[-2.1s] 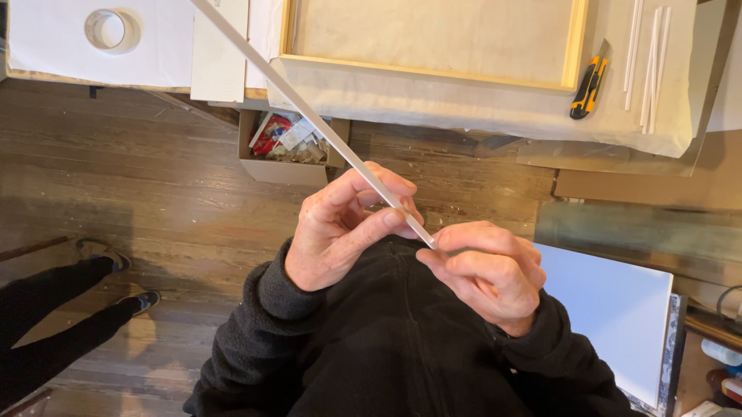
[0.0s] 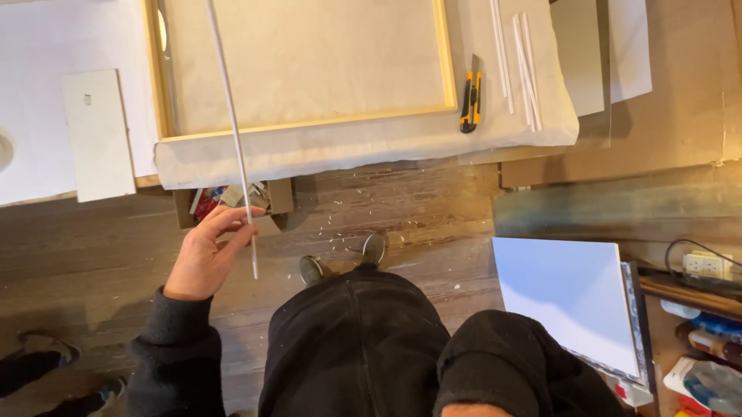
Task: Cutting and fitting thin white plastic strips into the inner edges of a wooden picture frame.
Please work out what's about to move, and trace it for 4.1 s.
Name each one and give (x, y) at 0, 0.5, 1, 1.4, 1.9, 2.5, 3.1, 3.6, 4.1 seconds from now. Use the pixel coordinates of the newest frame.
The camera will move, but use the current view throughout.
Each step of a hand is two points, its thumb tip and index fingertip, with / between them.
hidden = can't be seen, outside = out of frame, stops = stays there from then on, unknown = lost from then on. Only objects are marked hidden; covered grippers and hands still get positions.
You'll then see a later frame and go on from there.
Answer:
thin white plastic strip: (231, 110) (373, 141) (354, 124) (328, 125) (314, 116) (301, 119) (306, 124) (297, 133) (301, 130)
left hand: (253, 227)/(260, 210) (240, 210)/(250, 199) (222, 169)/(235, 160) (233, 149)/(241, 144) (223, 173)/(213, 144) (194, 175)/(196, 153) (185, 168)/(185, 162) (175, 157)/(173, 151) (174, 152)/(171, 146)

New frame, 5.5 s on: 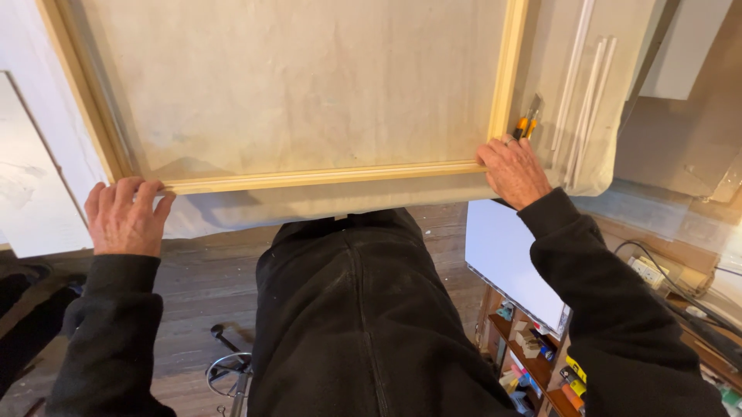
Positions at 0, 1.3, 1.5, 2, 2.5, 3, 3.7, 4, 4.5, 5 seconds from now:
wooden picture frame: (296, 70) (296, 70) (296, 70) (296, 70) (296, 70) (296, 70) (316, 50) (317, 56) (311, 5) outside
left hand: (166, 194)/(153, 190) (167, 211)/(148, 210) (162, 212)/(117, 202) (148, 214)/(89, 193) (151, 203)/(136, 204) (175, 209)/(153, 196) (369, 187)/(354, 187) (374, 198)/(348, 194) (364, 203)/(311, 192) (259, 78)/(208, 56)
right hand: (490, 167)/(485, 163) (213, 203)/(199, 192) (185, 205)/(165, 197) (172, 209)/(145, 200) (245, 196)/(233, 183) (455, 175)/(448, 154) outside outside outside outside

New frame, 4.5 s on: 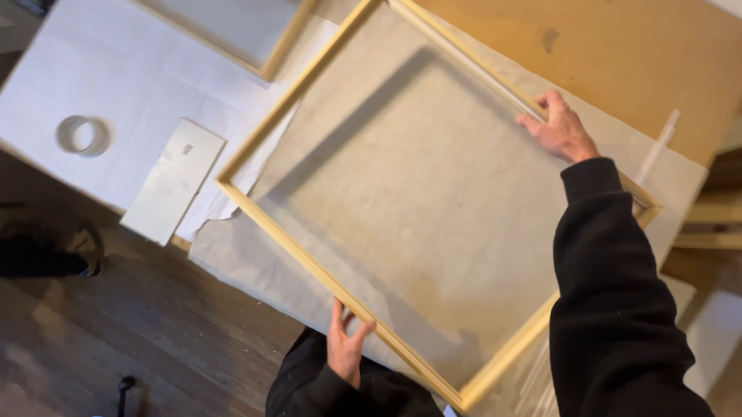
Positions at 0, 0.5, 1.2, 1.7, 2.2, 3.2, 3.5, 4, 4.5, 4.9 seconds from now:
wooden picture frame: (431, 191) (480, 187) (454, 194) (444, 187) (425, 196) stops
thin white plastic strip: (652, 160) (652, 160) (652, 160) (652, 160) (652, 160) outside outside outside outside outside
left hand: (373, 328)/(341, 290) (369, 200)/(351, 169) (363, 163)/(360, 131) (355, 161)/(355, 132) (359, 165)/(351, 127) (388, 277)/(393, 258) (436, 299)/(436, 273) (338, 318)/(360, 318) (314, 326)/(335, 326) (310, 328)/(328, 328)
right hand: (522, 122)/(536, 109) (599, 226)/(620, 227) (524, 272)/(547, 283) (522, 276)/(544, 285) (589, 313)/(594, 313) (584, 342)/(584, 340) outside outside outside outside

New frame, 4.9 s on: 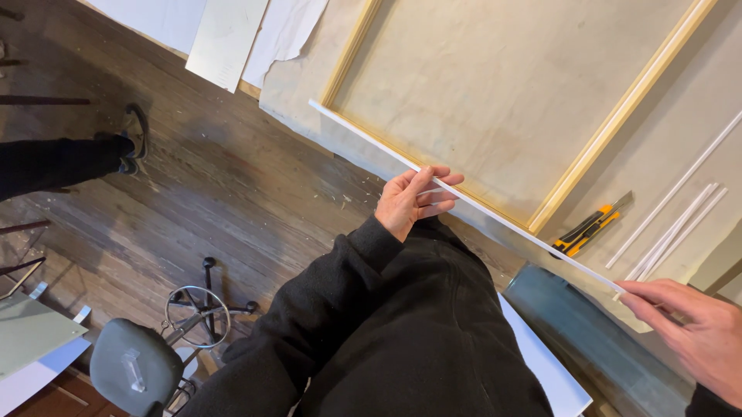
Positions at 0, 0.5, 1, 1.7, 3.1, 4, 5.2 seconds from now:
thin white plastic strip: (475, 206) (526, 213) (513, 201) (527, 215) (492, 204) (501, 208) (512, 207)
yellow and black utility knife: (590, 228) (590, 228) (590, 228) (590, 228) (701, 230) (611, 345) (528, 289)
left hand: (428, 171)/(444, 174) (442, 169)/(452, 172) (411, 169)/(413, 151) (414, 178)/(421, 153) (514, 234)/(523, 235) (515, 228)/(520, 234) (522, 228)/(529, 238)
right hand: (632, 305)/(622, 289) (617, 276)/(615, 262) (599, 255)/(597, 239) (573, 258)/(571, 245) (704, 225)/(729, 231) (582, 338)/(611, 320) (518, 277)/(533, 264)

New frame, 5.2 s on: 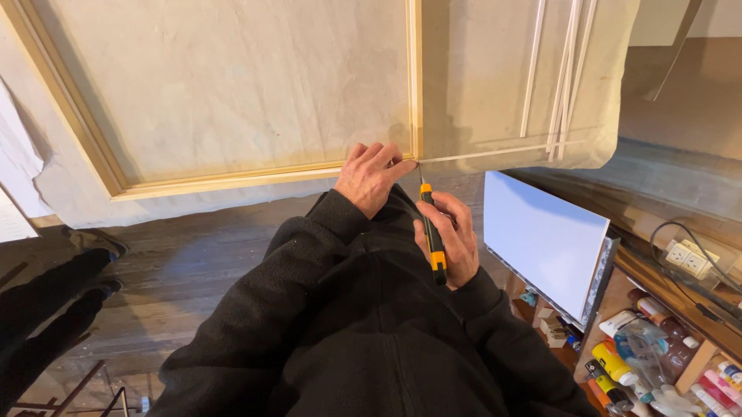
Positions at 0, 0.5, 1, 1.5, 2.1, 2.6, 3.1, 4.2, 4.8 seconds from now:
thin white plastic strip: (354, 167) (354, 167) (355, 166) (354, 169) (340, 207) (333, 196) (342, 191) stops
yellow and black utility knife: (431, 227) (431, 226) (431, 226) (432, 231) (505, 285) (517, 306) (511, 298) (426, 238) (419, 231)
left hand: (399, 162)/(413, 165) (399, 162)/(414, 163) (400, 165)/(414, 164) (399, 166)/(406, 165) (407, 204)/(411, 203) (374, 196)/(379, 193) (382, 186)/(385, 185) (383, 191)/(391, 187) (382, 193)/(386, 191)
right hand: (417, 220)/(419, 201) (416, 219)/(419, 199) (416, 218)/(417, 199) (417, 219)/(422, 200) (493, 336)/(522, 256) (493, 378)/(523, 267) (507, 334)/(512, 259) (420, 254)/(438, 230) (415, 246)/(431, 222)

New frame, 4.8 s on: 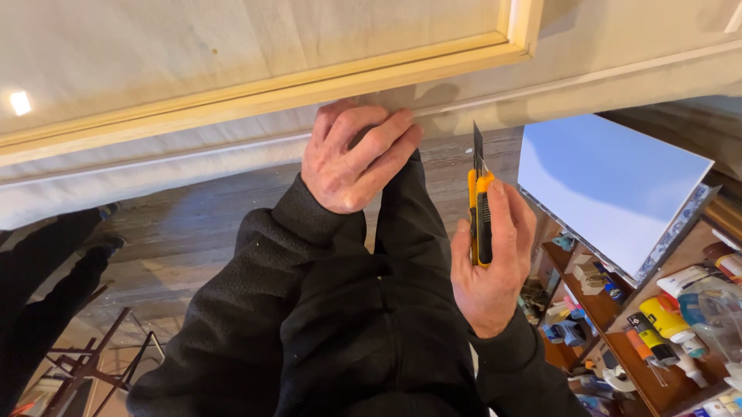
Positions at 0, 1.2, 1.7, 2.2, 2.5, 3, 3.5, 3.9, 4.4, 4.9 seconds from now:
thin white plastic strip: (342, 127) (338, 127) (338, 125) (343, 127) (349, 128) (356, 130) (358, 131) (358, 131) (355, 129) (377, 135)
yellow and black utility knife: (480, 203) (453, 182) (452, 181) (453, 176) (472, 186) (467, 177) (468, 175) (465, 176) (465, 173) (461, 169)
left hand: (416, 137)/(421, 132) (407, 132)/(438, 115) (406, 129)/(439, 113) (418, 128)/(433, 117) (423, 119)/(423, 117) (416, 118)/(428, 111) (414, 123)/(430, 108) (416, 124)/(431, 107) (424, 129)/(442, 108) (426, 131)/(442, 118)
right hand: (465, 218)/(496, 183) (442, 201)/(466, 158) (444, 198)/(465, 154) (444, 199)/(474, 150) (454, 209)/(502, 167) (452, 201)/(490, 163) (450, 206)/(485, 159) (451, 208)/(484, 158) (447, 203)/(485, 157) (453, 199)/(480, 154)

